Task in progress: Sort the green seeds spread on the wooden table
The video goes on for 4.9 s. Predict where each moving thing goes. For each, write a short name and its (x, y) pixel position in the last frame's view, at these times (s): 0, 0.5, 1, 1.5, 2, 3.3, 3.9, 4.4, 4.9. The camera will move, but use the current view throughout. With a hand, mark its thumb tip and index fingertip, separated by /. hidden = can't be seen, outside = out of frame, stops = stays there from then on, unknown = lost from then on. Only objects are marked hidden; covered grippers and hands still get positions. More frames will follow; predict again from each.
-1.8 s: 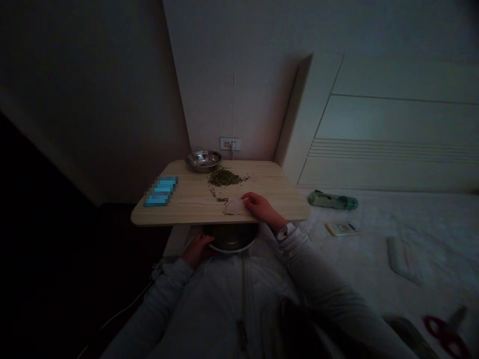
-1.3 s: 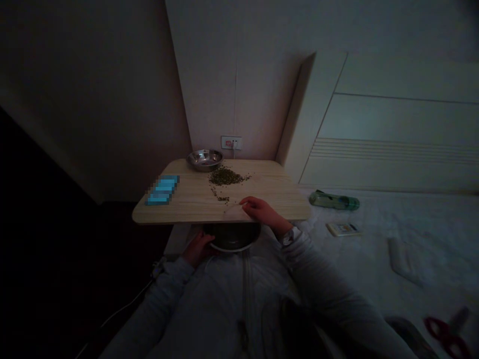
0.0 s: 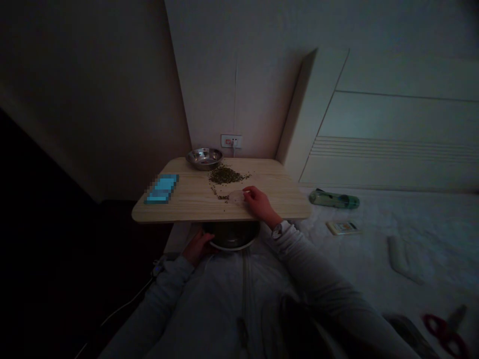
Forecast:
clear plastic scraper: (237, 197) (233, 199) (231, 200) (227, 203) (227, 210) (247, 191) (232, 196) (239, 199) (236, 202)
right hand: (246, 194)/(242, 192) (243, 195)/(240, 193) (241, 196)/(238, 194) (238, 200)/(235, 196) (237, 206)/(232, 204) (254, 187)/(253, 185) (242, 193)/(239, 191) (250, 194)/(247, 193) (247, 197)/(244, 195)

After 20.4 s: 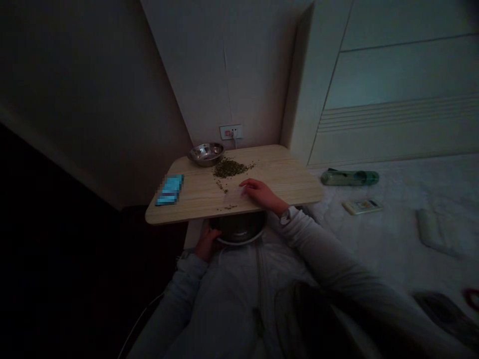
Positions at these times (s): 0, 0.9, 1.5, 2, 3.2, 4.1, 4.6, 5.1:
clear plastic scraper: (233, 195) (232, 196) (225, 197) (216, 201) (234, 195) (237, 195) stops
large steel bowl: (239, 227) (234, 229) (231, 231) (229, 231) (240, 227) stops
right hand: (246, 191)/(239, 188) (245, 194)/(240, 189) (236, 196)/(232, 190) (228, 197)/(221, 193) (247, 190)/(240, 187) (249, 190)/(243, 187) stops

